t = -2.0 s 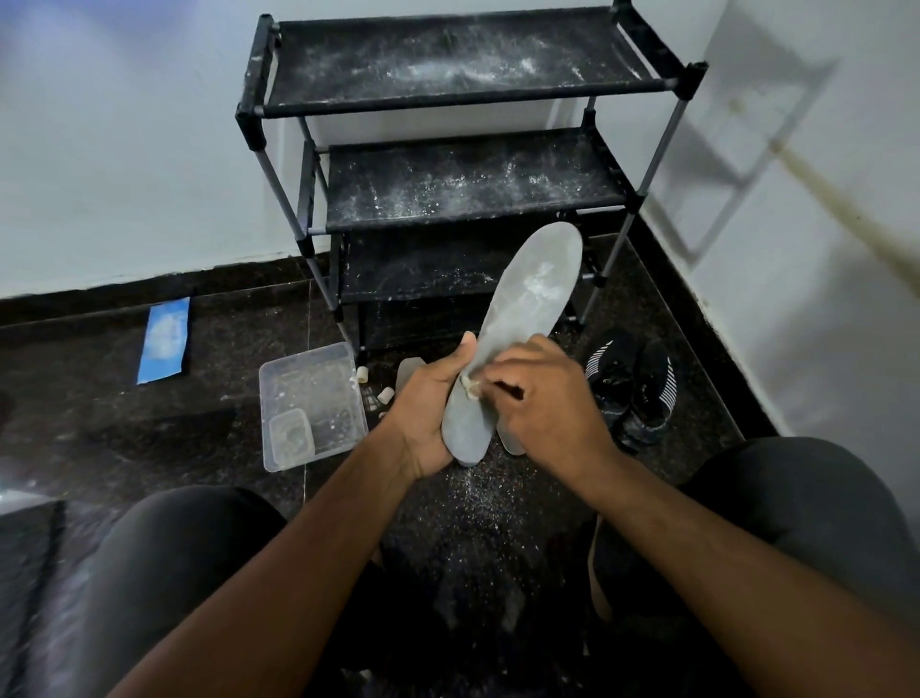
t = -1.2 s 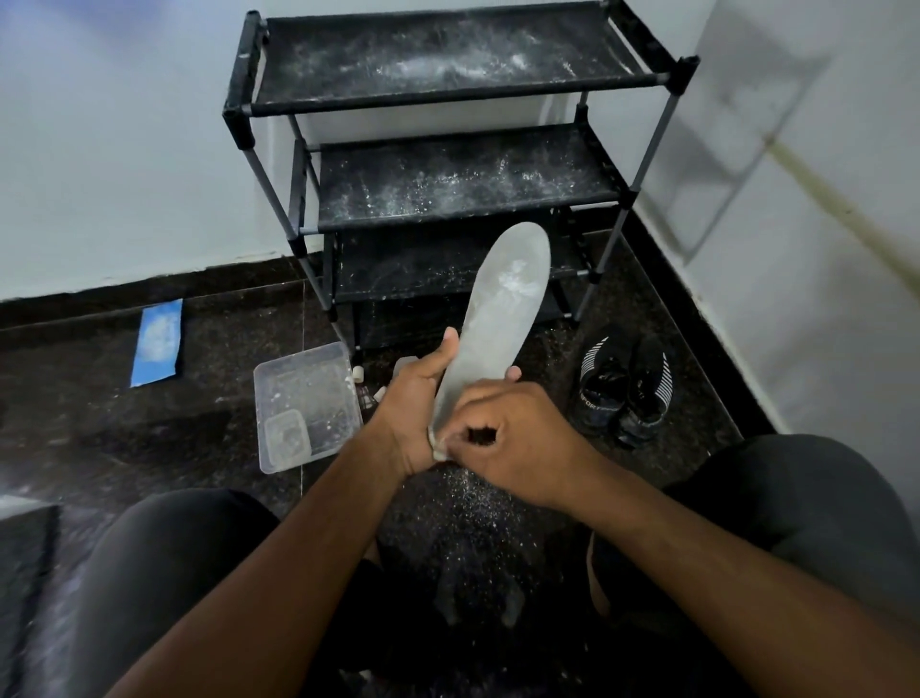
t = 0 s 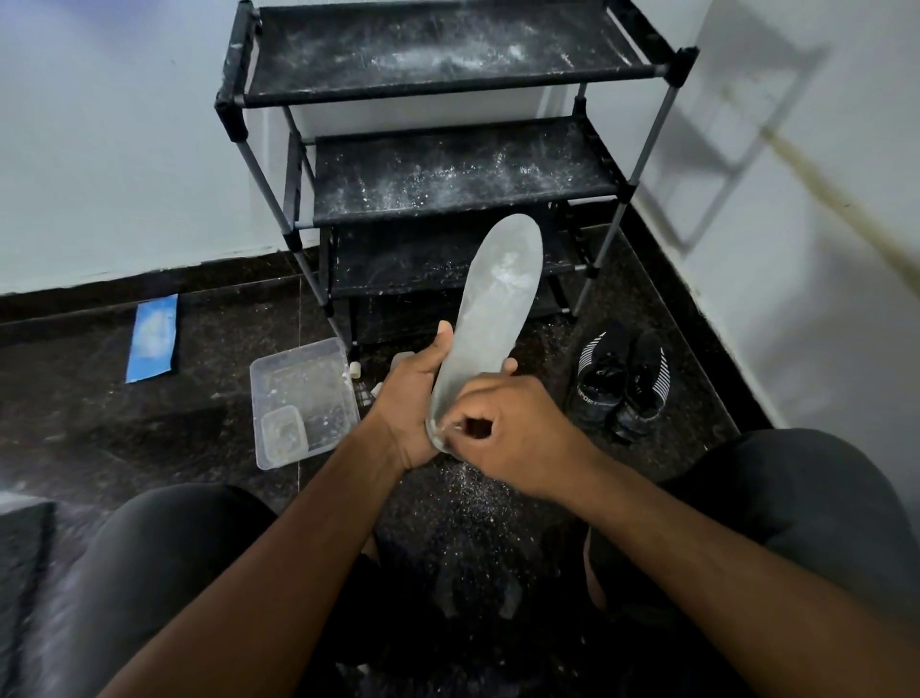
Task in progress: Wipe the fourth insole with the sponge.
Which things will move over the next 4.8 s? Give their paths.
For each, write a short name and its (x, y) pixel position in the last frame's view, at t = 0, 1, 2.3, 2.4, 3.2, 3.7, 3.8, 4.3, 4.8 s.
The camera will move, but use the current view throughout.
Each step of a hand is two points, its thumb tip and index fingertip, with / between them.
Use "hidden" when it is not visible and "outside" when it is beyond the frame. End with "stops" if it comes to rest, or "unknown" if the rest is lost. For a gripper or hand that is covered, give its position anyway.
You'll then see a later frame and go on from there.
grey insole: (486, 325) (482, 318) (495, 358) (488, 363) (488, 397) (498, 405) (494, 405) (490, 393) (490, 406)
small pale sponge piece: (436, 433) (474, 396) (470, 389) (466, 397) (478, 373) (496, 341) (485, 357) (520, 328) (503, 345)
left hand: (451, 323)/(488, 350) (442, 324)/(488, 344) (461, 331)/(514, 358) (466, 334)/(516, 359) (488, 360)/(534, 378) (497, 363)/(551, 384) (494, 364)/(547, 383) (476, 336)/(535, 362) (491, 346)/(538, 374)
right hand: (446, 433)/(446, 436) (476, 400)/(484, 406) (473, 391)/(480, 388) (469, 395)/(478, 395) (486, 370)/(484, 368) (505, 342)/(503, 339) (497, 357)/(493, 353) (526, 331)/(523, 328) (512, 349)/(509, 338)

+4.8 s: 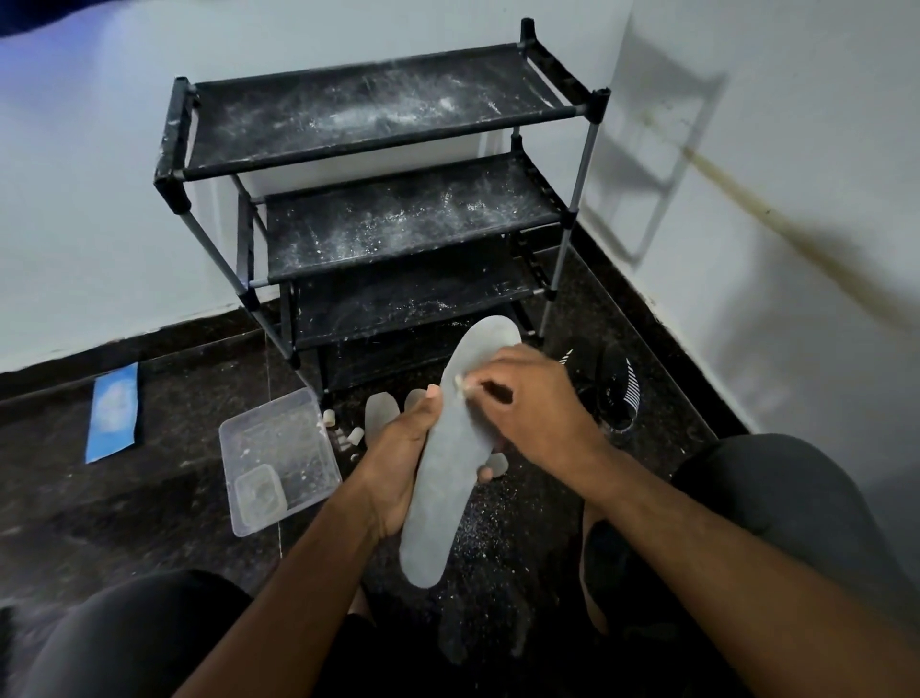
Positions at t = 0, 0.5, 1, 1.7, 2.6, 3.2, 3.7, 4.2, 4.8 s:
grey insole: (456, 446) (456, 442) (449, 442) (461, 462) (456, 457) (459, 462) (461, 454) (453, 445) (444, 430)
small pale sponge piece: (461, 384) (507, 353) (477, 401) (487, 366) (483, 365) (482, 362) (494, 362) (490, 367) (475, 401)
left hand: (450, 387)/(500, 408) (437, 384)/(492, 404) (433, 383)/(477, 408) (456, 400)/(503, 416) (455, 393)/(496, 404) (459, 401)/(498, 412) (456, 390)/(497, 395) (444, 387)/(478, 383) (418, 380)/(454, 390)
right hand: (470, 387)/(467, 376) (512, 357)/(511, 355) (481, 401)/(481, 400) (495, 365)/(493, 363) (491, 366)/(488, 360) (492, 360)/(490, 359) (499, 362)/(497, 359) (494, 367)/(493, 365) (479, 402)/(479, 398)

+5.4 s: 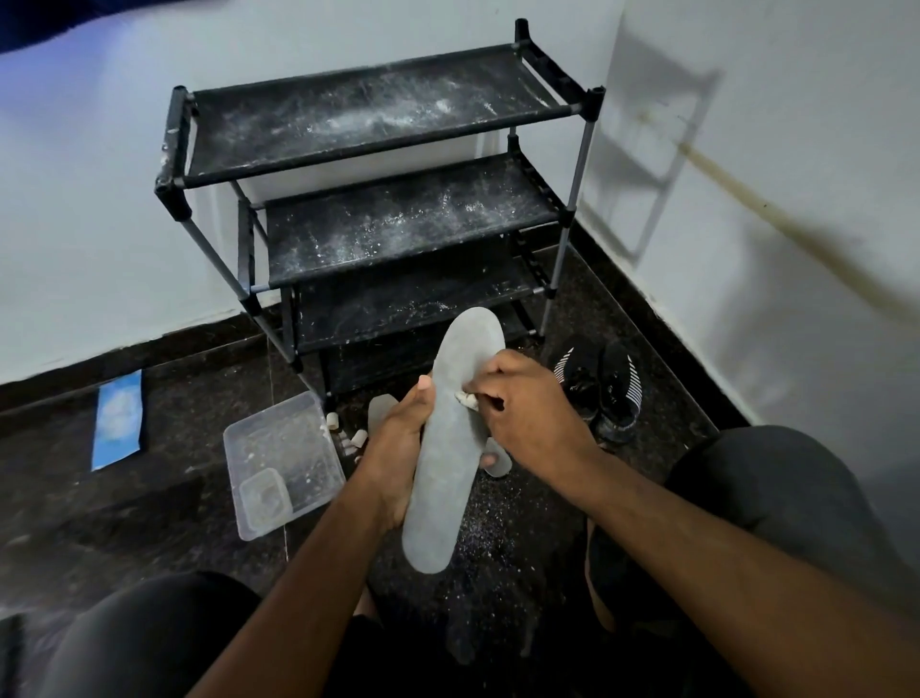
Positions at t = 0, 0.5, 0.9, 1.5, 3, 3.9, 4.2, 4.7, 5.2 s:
grey insole: (451, 435) (458, 444) (470, 462) (461, 448) (461, 447) (446, 430) stops
small pale sponge piece: (467, 400) (488, 370) (496, 347) (486, 365) (507, 353) (476, 381) (482, 365) (467, 392) (470, 378)
left hand: (434, 377)/(471, 392) (444, 383)/(491, 406) (457, 395)/(507, 419) (453, 382)/(500, 405) (450, 385)/(489, 357) (427, 377)/(459, 356) (447, 366)/(468, 350) (431, 368)/(460, 349) (434, 369)/(467, 353)
right hand: (475, 395)/(464, 387) (500, 377)/(486, 371) (503, 355)/(495, 340) (503, 370)/(490, 365) (515, 354)/(510, 344) (494, 390)/(478, 382) (491, 371)/(485, 359) (479, 402)/(472, 394) (480, 398)/(472, 378)

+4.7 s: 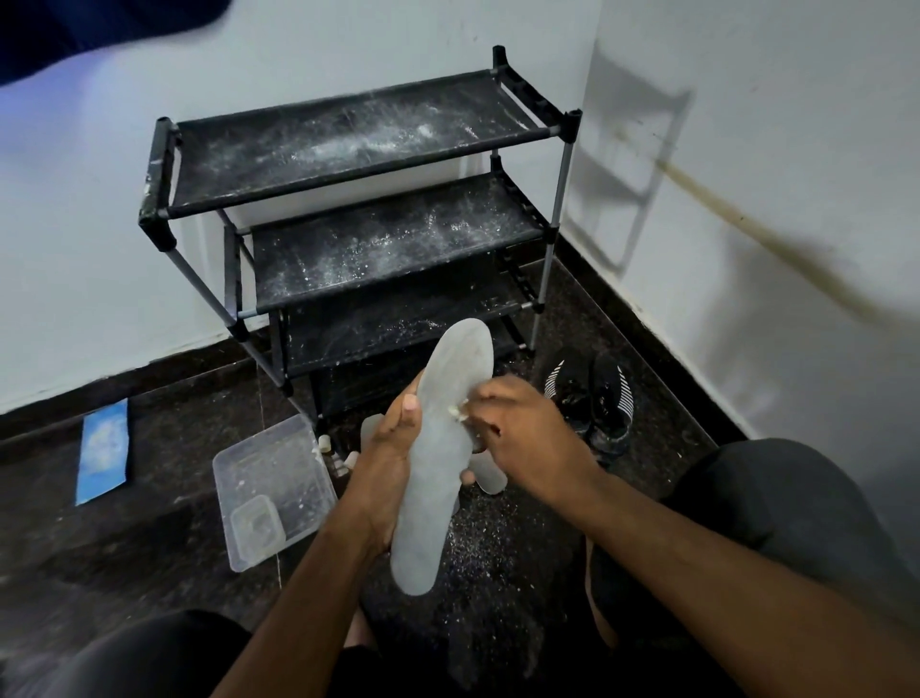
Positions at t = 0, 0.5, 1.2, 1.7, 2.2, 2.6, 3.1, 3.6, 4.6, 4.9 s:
grey insole: (438, 452) (437, 453) (434, 448) (441, 456) (440, 447) (450, 453) (450, 453) (456, 458) (460, 470) (455, 471)
small pale sponge piece: (457, 413) (460, 399) (458, 414) (462, 406) (466, 399) (473, 393) (467, 387) (496, 363) (475, 373) (449, 401)
left hand: (421, 391)/(449, 370) (423, 392)/(455, 374) (414, 392)/(444, 376) (426, 398)/(450, 390) (427, 394)/(450, 381) (445, 403)/(473, 408) (436, 400)/(473, 407) (440, 398)/(482, 391) (460, 409)/(485, 384) (445, 406)/(480, 413)

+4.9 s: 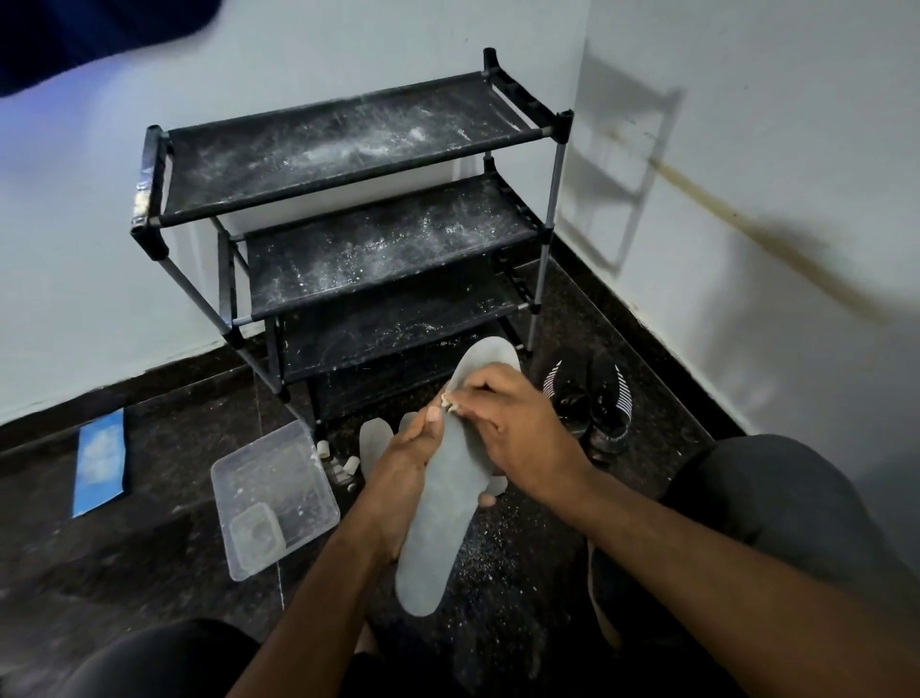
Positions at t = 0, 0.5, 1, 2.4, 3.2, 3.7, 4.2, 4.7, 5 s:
grey insole: (454, 475) (453, 455) (448, 450) (447, 409) (451, 394) (438, 388) (444, 374) (448, 370) (439, 360)
small pale sponge piece: (447, 404) (460, 380) (452, 394) (465, 380) (457, 382) (452, 384) (450, 395) (458, 385) (439, 405)
left hand: (443, 410)/(478, 416) (441, 399)/(489, 411) (431, 402)/(486, 420) (409, 391)/(466, 403) (420, 383)/(472, 405) (406, 377)/(454, 389) (406, 378)/(460, 382) (415, 382)/(464, 382) (404, 380)/(455, 380)
right hand: (481, 403)/(458, 401) (467, 392)/(464, 380) (461, 397)/(460, 393) (486, 393)/(472, 371) (426, 445)/(423, 436) (461, 396)/(458, 382) (461, 403)/(459, 392) (465, 397)/(463, 389) (453, 413)/(445, 404)

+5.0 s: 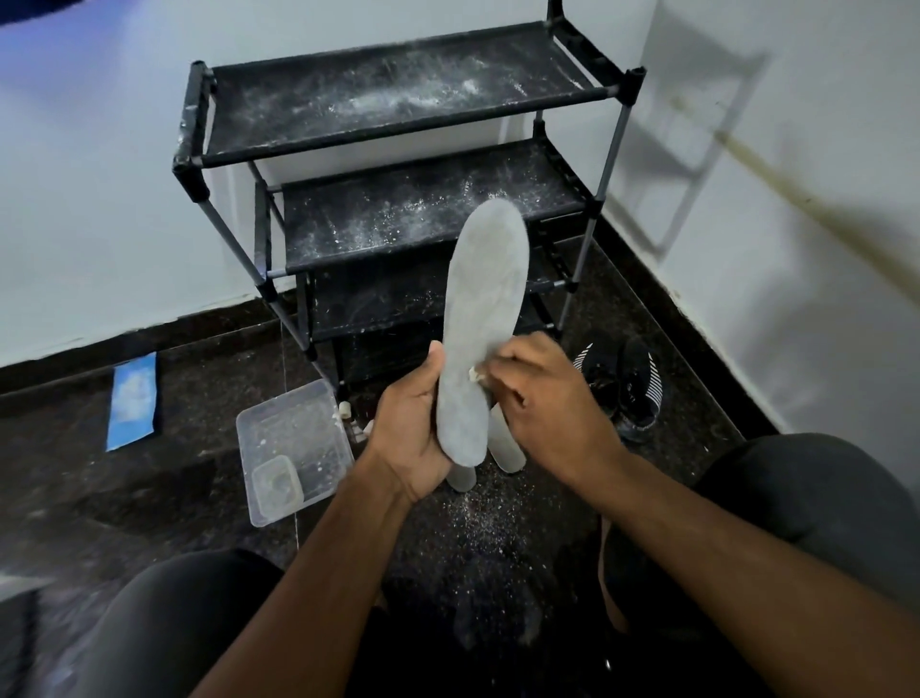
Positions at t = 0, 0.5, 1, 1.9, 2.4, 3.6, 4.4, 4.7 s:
grey insole: (479, 328) (488, 331) (493, 334) (491, 320) (492, 321) (482, 321) (468, 312) (488, 334)
small pale sponge piece: (476, 374) hidden hidden (454, 412) (465, 389) (458, 402) (480, 374) (481, 382)
left hand: (441, 346)/(494, 351) (455, 348)/(506, 357) (459, 351)/(510, 363) (449, 351)/(494, 357) (457, 356)/(497, 355) (444, 344)/(495, 349) (438, 352)/(482, 336) (455, 358)/(495, 355)
right hand: (490, 385)/(483, 374) (463, 418)/(453, 407) (468, 404)/(461, 397) (455, 414)/(448, 414) (474, 388)/(465, 384) (466, 401)/(461, 397) (488, 376)/(487, 365) (487, 388)/(482, 380)

